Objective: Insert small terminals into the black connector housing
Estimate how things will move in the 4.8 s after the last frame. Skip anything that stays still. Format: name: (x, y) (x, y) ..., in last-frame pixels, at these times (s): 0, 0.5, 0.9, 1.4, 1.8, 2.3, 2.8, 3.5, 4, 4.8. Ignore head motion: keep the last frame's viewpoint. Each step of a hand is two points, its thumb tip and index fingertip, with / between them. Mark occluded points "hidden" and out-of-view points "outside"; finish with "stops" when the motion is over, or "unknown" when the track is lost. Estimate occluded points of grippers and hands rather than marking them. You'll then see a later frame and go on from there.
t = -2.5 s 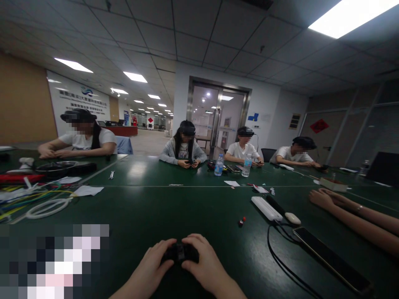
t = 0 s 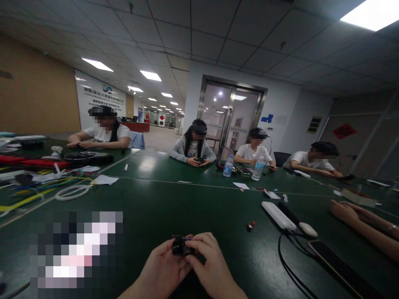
small gray terminal block: (188, 248) (189, 249) (188, 250) (190, 246) (202, 232) (211, 229) stops
right hand: (191, 258)/(183, 246) (193, 259)/(184, 247) (192, 260)/(183, 250) (194, 254)/(188, 243) (206, 234)/(204, 227) (215, 229)/(211, 223) (217, 227)/(212, 224) stops

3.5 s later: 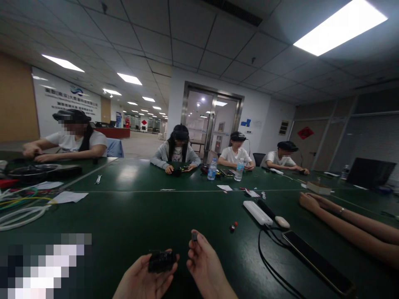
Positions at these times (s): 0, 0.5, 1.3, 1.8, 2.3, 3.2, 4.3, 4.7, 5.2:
black connector housing: (162, 262) (162, 262) (164, 257) (164, 255) (166, 256) (167, 257) (168, 256) (166, 256) (166, 253)
left hand: (157, 257)/(169, 251) (158, 257)/(169, 252) (159, 251)/(171, 249) (159, 249)/(170, 247) (160, 249)/(169, 246) (163, 251)/(168, 245) (168, 260)/(170, 248) (165, 258)/(166, 246) (165, 258)/(166, 248)

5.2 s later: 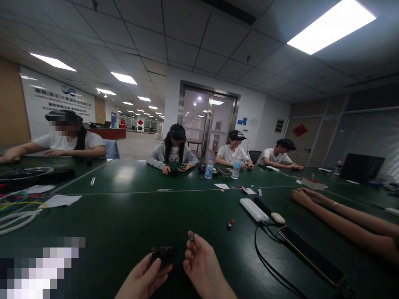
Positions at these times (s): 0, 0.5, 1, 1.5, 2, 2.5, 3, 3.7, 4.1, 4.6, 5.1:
black connector housing: (163, 254) (164, 255) (164, 254) (165, 267) (167, 268) (165, 265) (162, 263) stops
small gray terminal block: (191, 237) (186, 240) (181, 245) (184, 245) (190, 240) (188, 241) (193, 242) (194, 242) (194, 242) (182, 251) (169, 266)
left hand: (161, 259)/(162, 249) (163, 260)/(165, 251) (162, 258)/(159, 243) (161, 278)/(165, 259) (159, 282)/(167, 258) (156, 282)/(168, 261) (156, 277)/(165, 254) (156, 277)/(166, 255) (157, 278)/(167, 254) (158, 277)/(167, 253) (158, 275)/(168, 254)
right hand: (194, 233)/(191, 235) (191, 237)/(186, 241) (186, 242)/(183, 244) (187, 241)/(185, 244) (191, 236)/(189, 238) (190, 235)/(188, 240) (195, 240)/(193, 238) (197, 238)/(194, 237) (196, 238)/(193, 237) (184, 254)/(184, 245) (173, 272)/(165, 266)

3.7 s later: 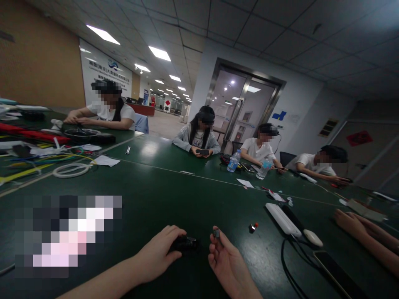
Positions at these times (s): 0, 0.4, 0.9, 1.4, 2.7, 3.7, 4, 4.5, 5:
small gray terminal block: (216, 233) (217, 234) (204, 238) (190, 248) (190, 250) (194, 243) (194, 245) (193, 244) (191, 243)
left hand: (178, 254)/(189, 237) (179, 255)/(190, 236) (180, 254)/(189, 235) (180, 253)/(190, 236) (180, 253)/(192, 239) (185, 236)/(194, 237) (189, 240)/(194, 237) (184, 229)/(195, 241) (178, 224)/(194, 232)
right hand: (220, 231)/(216, 228) (220, 232)/(216, 228) (206, 243)/(206, 233) (194, 255)/(187, 246) (195, 259)/(190, 239) (199, 251)/(195, 234) (200, 253)/(195, 237) stops

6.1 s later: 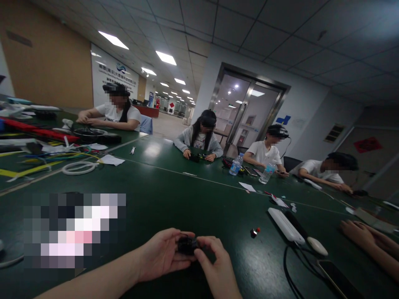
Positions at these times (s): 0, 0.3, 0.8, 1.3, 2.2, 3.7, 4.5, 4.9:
small gray terminal block: (196, 244) (207, 237) (215, 234) (220, 234) (220, 235) (212, 235) (191, 252) (192, 251)
left hand: (182, 231)/(194, 236) (182, 231)/(193, 235) (182, 231)/(194, 234) (183, 231)/(194, 235) (183, 261)/(194, 236) (186, 231)/(193, 238) stops
right hand: (198, 251)/(196, 243) (209, 239)/(207, 233) (220, 234)/(214, 228) (224, 232)/(218, 229) (224, 232)/(220, 228) (214, 239)/(212, 231) (195, 262)/(187, 250) (195, 263)/(189, 248)

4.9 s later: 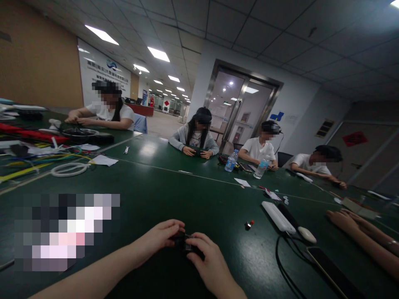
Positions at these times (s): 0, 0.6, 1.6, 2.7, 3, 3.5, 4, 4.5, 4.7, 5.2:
small gray terminal block: (188, 246) (188, 245) (188, 246) (188, 248) (188, 248) (189, 248) (195, 238) (211, 227) (213, 226) (217, 225)
left hand: (182, 228)/(186, 228) (179, 254)/(186, 236) stops
right hand: (191, 256)/(184, 243) (194, 255)/(192, 235) (193, 256)/(191, 237) (190, 259)/(187, 245) (190, 259)/(187, 247) (190, 257)/(187, 247) (196, 242)/(195, 234) (214, 229)/(210, 222) (218, 227)/(214, 223) (222, 225)/(217, 220)

